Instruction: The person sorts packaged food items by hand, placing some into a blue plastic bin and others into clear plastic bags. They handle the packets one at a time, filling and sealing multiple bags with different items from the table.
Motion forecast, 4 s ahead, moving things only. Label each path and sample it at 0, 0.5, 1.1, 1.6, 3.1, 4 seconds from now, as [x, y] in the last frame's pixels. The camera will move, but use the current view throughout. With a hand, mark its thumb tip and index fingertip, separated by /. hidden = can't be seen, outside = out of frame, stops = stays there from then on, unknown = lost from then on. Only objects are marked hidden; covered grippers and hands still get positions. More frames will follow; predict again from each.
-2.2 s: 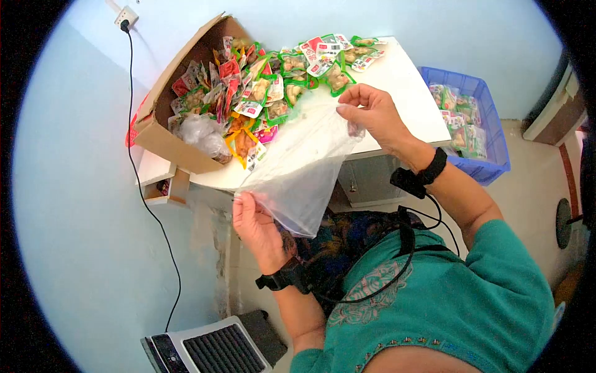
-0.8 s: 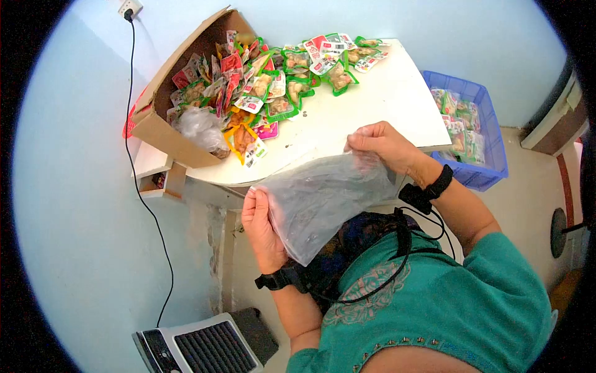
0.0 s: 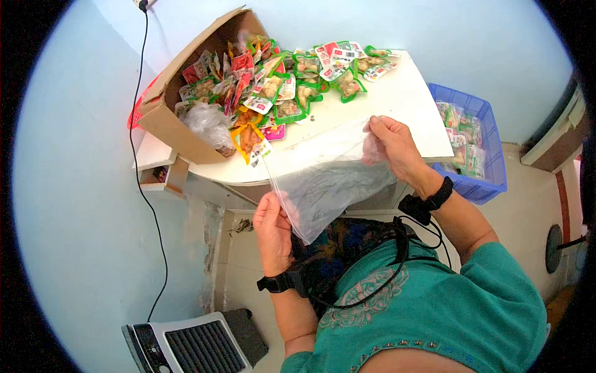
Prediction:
clear zip plastic bag: [324, 181] [315, 178] [303, 183] [261, 151] [294, 122] [294, 124]
green-edged snack packet: [347, 84] [347, 84] [347, 84] [347, 84] [347, 84] [369, 95]
left hand: [272, 196]/[282, 194] [267, 200]/[269, 196] [249, 201]/[250, 199] [257, 180]/[254, 168] [314, 132]/[312, 124] [314, 123]/[312, 121]
right hand: [374, 116]/[367, 132] [373, 127]/[361, 128] [372, 161]/[366, 151] [342, 144]/[334, 145] [340, 83]/[339, 68] [374, 82]/[365, 81]

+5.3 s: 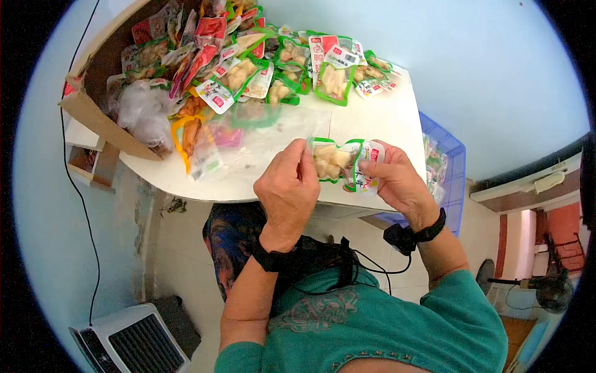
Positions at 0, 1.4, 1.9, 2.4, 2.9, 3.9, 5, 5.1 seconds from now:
clear zip plastic bag: [268, 145] [289, 144] [287, 144] [282, 147] [275, 150] [291, 152] [295, 151] [296, 151]
green-edged snack packet: [345, 162] [267, 155] [261, 158] [259, 160] [255, 162] [263, 161] [270, 160] [270, 160]
green-edged snack packet: [280, 91] [280, 91] [280, 91] [280, 91] [280, 91] [353, 122] [358, 184] [355, 184]
left hand: [306, 150]/[304, 143] [324, 155]/[322, 145] [328, 154]/[325, 145] [319, 157]/[315, 148] [314, 166]/[311, 155] [323, 164]/[317, 150] [322, 172]/[320, 155] [323, 169]/[321, 153]
right hand: [361, 163]/[355, 147] [298, 147]/[288, 142] [298, 165]/[285, 144] [350, 108]/[344, 116] [286, 86]/[293, 92] [364, 125]/[376, 113] [377, 175]/[369, 166] [372, 178]/[363, 169]

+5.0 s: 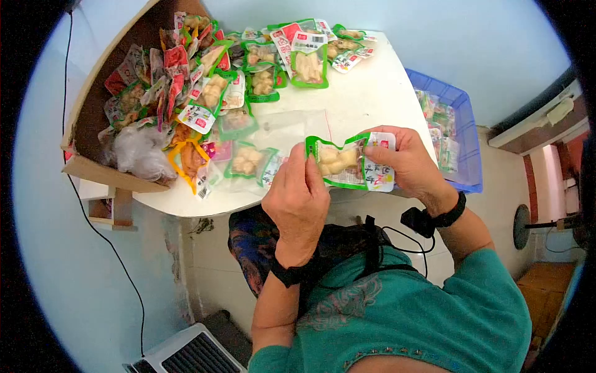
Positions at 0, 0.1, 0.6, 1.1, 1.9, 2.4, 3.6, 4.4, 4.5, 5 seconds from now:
green-edged snack packet: [350, 161] [347, 163] [288, 143] [274, 131] [278, 127] [278, 127] [275, 131] stops
lime-green packet of pale strips: [308, 61] [308, 61] [308, 61] [308, 61] [308, 61] [308, 61] [310, 79] [323, 98] [325, 100] [390, 137]
left hand: [308, 159]/[301, 144] [308, 157]/[300, 142] [314, 154]/[309, 138] [321, 153]/[314, 140] [320, 155]/[316, 136] [325, 161]/[316, 141] [318, 172]/[315, 158] [319, 164]/[317, 162] [318, 165]/[316, 162] [316, 158]/[314, 156]
right hand: [367, 148]/[357, 141] [362, 152]/[351, 145] [317, 154]/[301, 145] [296, 134]/[285, 138] [301, 137]/[293, 136] [344, 109]/[336, 110] [320, 57]/[316, 49] [332, 91]/[331, 83] [337, 89]/[335, 85] [411, 124]/[402, 121]

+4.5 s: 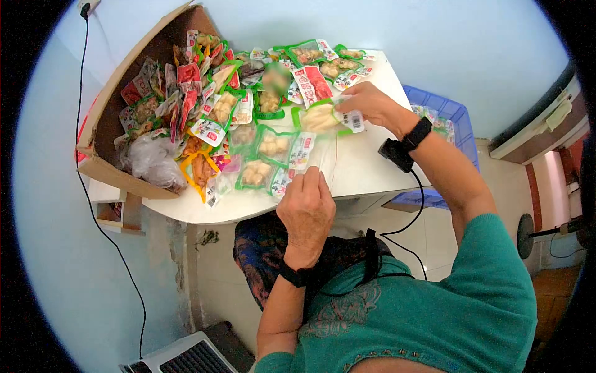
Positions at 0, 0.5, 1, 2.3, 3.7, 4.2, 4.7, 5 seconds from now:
lime-green packet of pale strips: [327, 117] [386, 151] [328, 172] [258, 179] [250, 179] stops
red and white snack packet: [313, 86] [313, 86] [313, 86] [313, 86] [329, 120] [341, 124] [372, 153] [354, 172]
left hand: [319, 176]/[317, 174] [317, 170]/[316, 168] [321, 171]/[319, 170] [312, 172]/[309, 166] [303, 173]/[300, 167] [304, 174]/[301, 167] [307, 171]/[305, 164] [311, 171]/[308, 163]
right hand: [338, 107]/[336, 104] [404, 137]/[397, 135] [353, 167]/[340, 159] [295, 184]/[294, 190] [342, 140]/[335, 126] [357, 137]/[364, 117] [390, 144]/[384, 135] [377, 161]/[363, 155]

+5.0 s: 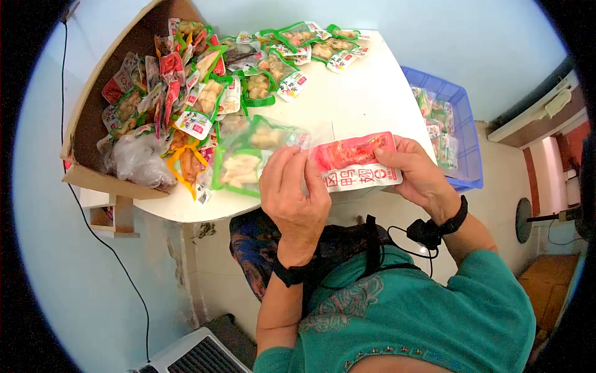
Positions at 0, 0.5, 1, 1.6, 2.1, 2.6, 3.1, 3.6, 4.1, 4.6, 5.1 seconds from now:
clear zip plastic bag: [273, 156] [272, 155] [269, 153] [269, 153] [275, 153] [275, 159] [228, 246] [228, 309] [208, 307] [230, 318] [252, 340]
green-edged snack packet: [275, 136] [258, 134] hidden hidden hidden hidden hidden hidden hidden hidden hidden
red and white snack packet: [356, 163] [313, 155] [278, 137] [269, 131] [273, 133] [273, 137] [255, 239] [239, 309] [218, 308] hidden hidden
left hand: [307, 161]/[303, 154] [310, 159]/[307, 153] [311, 158]/[309, 152] [316, 160]/[313, 154] [314, 208]/[312, 176] [306, 199]/[312, 174] [151, 274]/[162, 239] [183, 321]/[189, 307] [179, 316]/[163, 296] [215, 312]/[206, 312] [237, 337]/[229, 337]
right hand: [379, 149]/[363, 142] [352, 157]/[328, 142] [308, 148]/[293, 137] [298, 141]/[290, 130] [335, 126]/[332, 118] [343, 135]/[322, 121] [285, 171]/[285, 164] [246, 281]/[245, 279] [229, 279]/[227, 277] [238, 297]/[236, 295] [254, 330]/[252, 325]

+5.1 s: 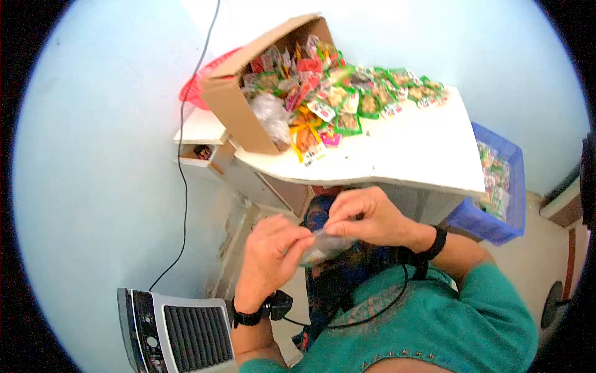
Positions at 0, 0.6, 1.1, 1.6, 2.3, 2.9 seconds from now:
clear zip plastic bag: [322, 246] [317, 247] [332, 246] [332, 243] [330, 241] [320, 232]
left hand: [311, 240]/[304, 237] [270, 251]/[264, 247] [319, 236]/[312, 225] [316, 234]/[311, 232] [313, 236]/[309, 234] [309, 215]/[308, 217]
right hand: [332, 232]/[332, 229] [338, 225]/[337, 224] [333, 226]/[333, 224] [340, 218]/[340, 215] [339, 229]/[327, 207] [348, 251]/[337, 244]

